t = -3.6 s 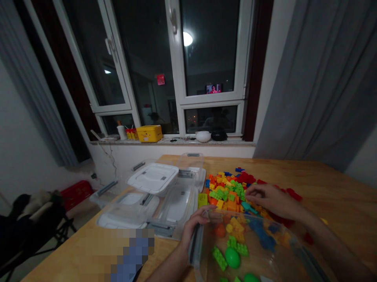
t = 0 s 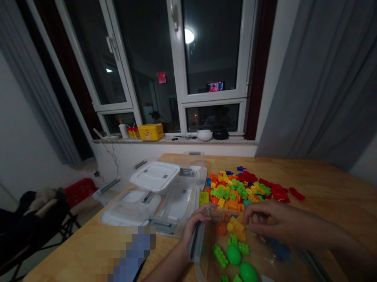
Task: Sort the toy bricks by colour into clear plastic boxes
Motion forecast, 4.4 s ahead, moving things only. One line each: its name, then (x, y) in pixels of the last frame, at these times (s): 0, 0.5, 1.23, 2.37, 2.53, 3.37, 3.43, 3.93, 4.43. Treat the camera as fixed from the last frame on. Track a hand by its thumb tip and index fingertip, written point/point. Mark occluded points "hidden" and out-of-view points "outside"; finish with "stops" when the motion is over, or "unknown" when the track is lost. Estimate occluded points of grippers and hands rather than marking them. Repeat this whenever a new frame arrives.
small round green brick: hidden (250, 247) (260, 260) stops
right hand: (246, 227)/(246, 231) (260, 253)/(248, 253) (239, 222)/(238, 223) (237, 198)/(234, 194) (242, 192)/(240, 189) (252, 253)/(240, 246) (253, 256)/(241, 249) (256, 263)/(241, 252) (247, 186)/(245, 188)

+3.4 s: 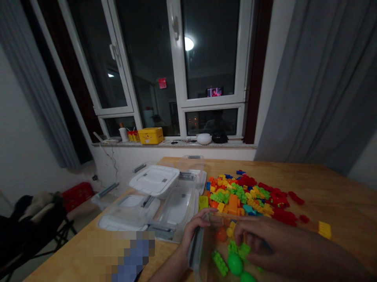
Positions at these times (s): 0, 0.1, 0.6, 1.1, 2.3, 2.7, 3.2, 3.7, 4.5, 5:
chunky green brick: hidden hidden hidden hidden hidden hidden (244, 196) (238, 197) (242, 240) (241, 238)
right hand: (252, 259)/(240, 252) (253, 262)/(241, 255) (256, 269)/(241, 258) (246, 190)/(244, 192) (246, 203)/(243, 194) (246, 204)/(242, 196) (245, 198)/(243, 194) (241, 201)/(237, 192) (253, 242)/(239, 239) (251, 239)/(239, 238)

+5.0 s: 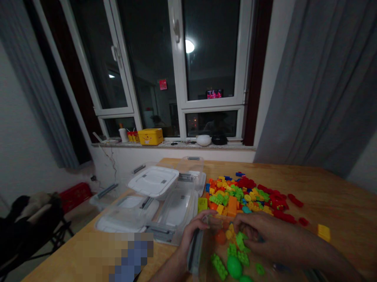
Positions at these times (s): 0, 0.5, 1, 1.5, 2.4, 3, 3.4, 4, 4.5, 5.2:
chunky green brick: (240, 240) (221, 254) stops
small green brick: hidden hidden hidden hidden (260, 206) (259, 193) (252, 190) (243, 233) (244, 254) hidden
left hand: (204, 229)/(214, 215) (205, 228)/(214, 215) (204, 229)/(214, 214) (204, 229)/(214, 217) (205, 229)/(213, 216) (204, 228)/(215, 216) (204, 228)/(213, 217) (203, 228)/(210, 216) (204, 233)/(206, 226) (204, 228)/(213, 216)
right hand: (250, 241)/(238, 240) (241, 232)/(234, 231) (267, 186)/(266, 188) (261, 201)/(256, 198) (260, 206)/(255, 205) (260, 198)/(256, 197) (252, 191)/(249, 189) (245, 243)/(237, 238) (254, 269)/(239, 256) (248, 200)/(246, 200)

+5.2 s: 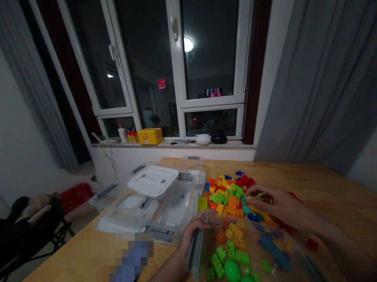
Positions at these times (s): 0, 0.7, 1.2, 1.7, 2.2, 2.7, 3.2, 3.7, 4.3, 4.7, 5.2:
square green brick: hidden hidden hidden (265, 196) (267, 197) (265, 199) (264, 189) (245, 212) (242, 247) (241, 244) (246, 255)
right hand: (249, 199)/(246, 199) (275, 194)/(272, 191) unknown

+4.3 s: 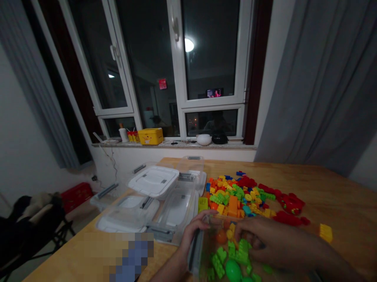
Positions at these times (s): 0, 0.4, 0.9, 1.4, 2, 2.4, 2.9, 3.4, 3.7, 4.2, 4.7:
square green brick: (243, 248) (242, 245) (248, 255) (246, 253) (244, 259) stops
tiny green brick: hidden hidden hidden hidden hidden hidden hidden (263, 198) (261, 197) (249, 188) (249, 223)
right hand: (257, 253)/(238, 245) (255, 251)/(238, 245) (264, 263)/(243, 256) (261, 262)/(241, 255) (246, 200)/(241, 195) (259, 186)/(256, 180) (258, 194)/(254, 190) (261, 198)/(256, 197) (260, 197)/(257, 197) (248, 191)/(247, 191) (247, 226)/(237, 221)

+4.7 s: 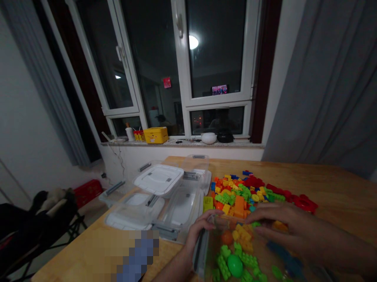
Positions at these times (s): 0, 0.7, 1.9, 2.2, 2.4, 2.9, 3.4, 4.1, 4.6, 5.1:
long green brick: (279, 197) (279, 197) (279, 197) (279, 197) (279, 197) (275, 192) (273, 186) (249, 235) (261, 257) (251, 260)
right hand: (254, 228)/(243, 222) (273, 175)/(269, 176) (282, 198)/(280, 197) (282, 194)/(281, 193) (281, 195)/(279, 197) unknown

